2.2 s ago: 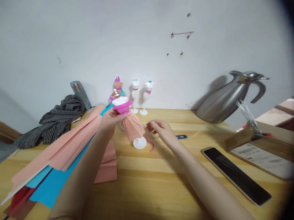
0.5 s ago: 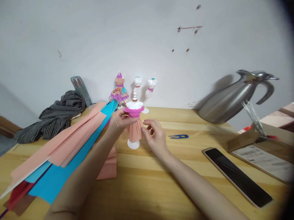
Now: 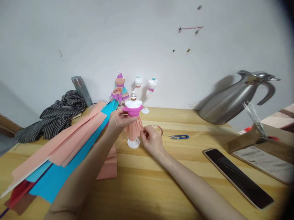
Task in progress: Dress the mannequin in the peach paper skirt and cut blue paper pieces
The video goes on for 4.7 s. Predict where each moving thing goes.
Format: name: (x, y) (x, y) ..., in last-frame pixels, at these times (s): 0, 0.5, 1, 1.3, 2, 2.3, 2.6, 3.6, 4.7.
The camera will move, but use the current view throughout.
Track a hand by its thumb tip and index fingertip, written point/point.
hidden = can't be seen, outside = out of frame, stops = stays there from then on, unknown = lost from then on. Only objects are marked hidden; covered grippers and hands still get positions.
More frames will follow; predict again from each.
mannequin with peach skirt and magenta top: (134, 121) (132, 118) (130, 117) (132, 118) (131, 118) (130, 117) (139, 125) (177, 121) (185, 122)
left hand: (137, 118)/(134, 112) (134, 116)/(132, 108) (133, 115)/(129, 108) (134, 116)/(131, 110) (134, 116)/(131, 110) (133, 115)/(129, 108) (143, 122)/(139, 118) (146, 122)/(145, 137) (154, 147)/(150, 152)
right hand: (143, 132)/(142, 134) (144, 133)/(143, 130) (142, 130)/(143, 132) (142, 129)/(145, 132) (139, 134)/(142, 135) (142, 130)/(146, 136) (147, 128)/(146, 118) (189, 119)/(177, 112) (196, 120)/(183, 112)

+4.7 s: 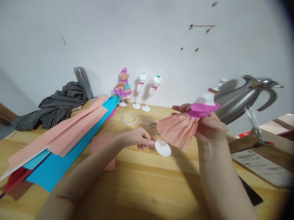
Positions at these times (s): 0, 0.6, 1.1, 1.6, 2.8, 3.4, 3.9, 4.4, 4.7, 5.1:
mannequin with peach skirt and magenta top: (190, 120) (154, 142) (148, 143) (159, 129) (175, 123) stops
left hand: (155, 143)/(150, 147) (139, 112)/(142, 106) (136, 111)/(138, 108) (133, 108)/(134, 113) (156, 134)/(151, 136) (152, 130)/(151, 134) (152, 130)/(150, 132) (152, 130)/(152, 132) (148, 127)/(151, 133) (147, 123)/(153, 132)
right hand: (202, 118)/(189, 110) (158, 132)/(147, 131) (148, 134)/(140, 134) (167, 129)/(159, 121) (186, 124)/(174, 115) (187, 125)/(175, 116) (188, 123)/(177, 116) stops

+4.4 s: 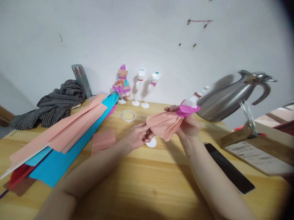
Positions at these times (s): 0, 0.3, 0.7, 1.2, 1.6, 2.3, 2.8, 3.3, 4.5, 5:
mannequin with peach skirt and magenta top: (175, 118) (178, 117) (177, 117) (175, 118) (171, 118) (162, 116) (154, 109) (144, 112) (147, 111) (147, 111)
white tape roll: (128, 116) (128, 116) (128, 116) (128, 116) (128, 116) (128, 116) (128, 116) (128, 116) (126, 116) (118, 100)
left hand: (151, 125)/(151, 127) (148, 122)/(150, 127) (147, 118)/(153, 127) (153, 123)/(150, 129) (152, 124)/(148, 129) (140, 113)/(143, 128) (118, 107)/(126, 117) (117, 109)/(124, 116) (128, 119)/(129, 117) (120, 106)/(121, 106)
right hand: (187, 116)/(178, 110) (187, 116)/(179, 109) (185, 116)/(177, 109) (183, 116)/(176, 109) (181, 117)/(172, 112) (165, 114)/(162, 110) (155, 106)/(153, 102) (146, 109)/(142, 106) (169, 111)/(167, 119) (180, 144)/(179, 153)

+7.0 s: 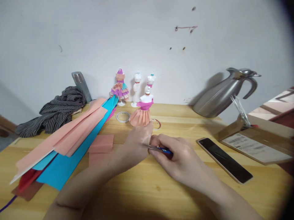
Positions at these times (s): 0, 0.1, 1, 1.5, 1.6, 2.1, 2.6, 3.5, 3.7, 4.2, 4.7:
blue thread snips: (162, 150) (166, 152) (193, 128) (179, 122) (168, 125) (164, 125) (162, 125) (153, 143) (143, 157) (142, 153) (141, 150)
small piece of white tape: hidden hidden (167, 137) (157, 114) (158, 115) (157, 120) (157, 120) (156, 121) (157, 126) (153, 123) (153, 124)
right hand: (154, 149)/(157, 155) (157, 149)/(162, 158) (177, 136)/(180, 139) (181, 123)/(170, 130) (171, 128)/(166, 137) (164, 128)/(157, 134) (163, 127)/(162, 139) (148, 145)/(155, 153) (142, 157)/(148, 169) (140, 142)/(145, 164) (139, 140)/(137, 161)

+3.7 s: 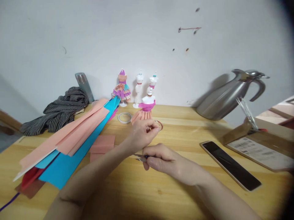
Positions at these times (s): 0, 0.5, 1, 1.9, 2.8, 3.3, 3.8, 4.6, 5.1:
blue thread snips: (144, 159) (143, 155) (142, 152) (176, 127) (186, 135) stops
small piece of white tape: (159, 128) (155, 124) (155, 125) (160, 129) (144, 109) (148, 112) (157, 115) (155, 123) (156, 123)
left hand: (161, 129)/(159, 134) (155, 124)/(156, 130) (155, 127)/(155, 130) (163, 128)/(158, 134) (143, 109)/(142, 112) (147, 112)/(146, 115) (159, 114)/(156, 118) (157, 122)/(154, 125) (156, 124)/(153, 128)
right hand: (143, 159)/(150, 171) (141, 143)/(147, 166) (141, 141)/(138, 162) (174, 127)/(179, 129) (139, 133)/(146, 136) (140, 130)/(140, 131) (148, 134)/(147, 135) (154, 137)/(155, 141) (144, 131)/(141, 128)

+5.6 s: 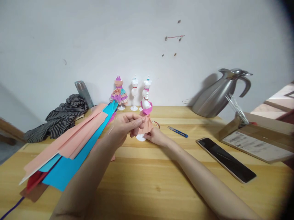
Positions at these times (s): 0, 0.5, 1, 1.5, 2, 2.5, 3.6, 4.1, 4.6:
small piece of white tape: (144, 120) (147, 123) (155, 126) (154, 127) (155, 127) (152, 128) (138, 137) stops
left hand: (144, 119)/(142, 126) (148, 123)/(146, 128) (153, 128)/(154, 129) (153, 130)/(155, 133) (154, 128)/(156, 126) (133, 126)/(132, 130) (137, 128)/(136, 137) (139, 130)/(137, 138) (136, 132)/(134, 138)
right hand: (145, 136)/(146, 138) (162, 141)/(165, 144) (158, 128)/(156, 131) (158, 128)/(159, 134) (159, 129)/(161, 136) (155, 129)/(158, 132) (140, 136)/(139, 139) stops

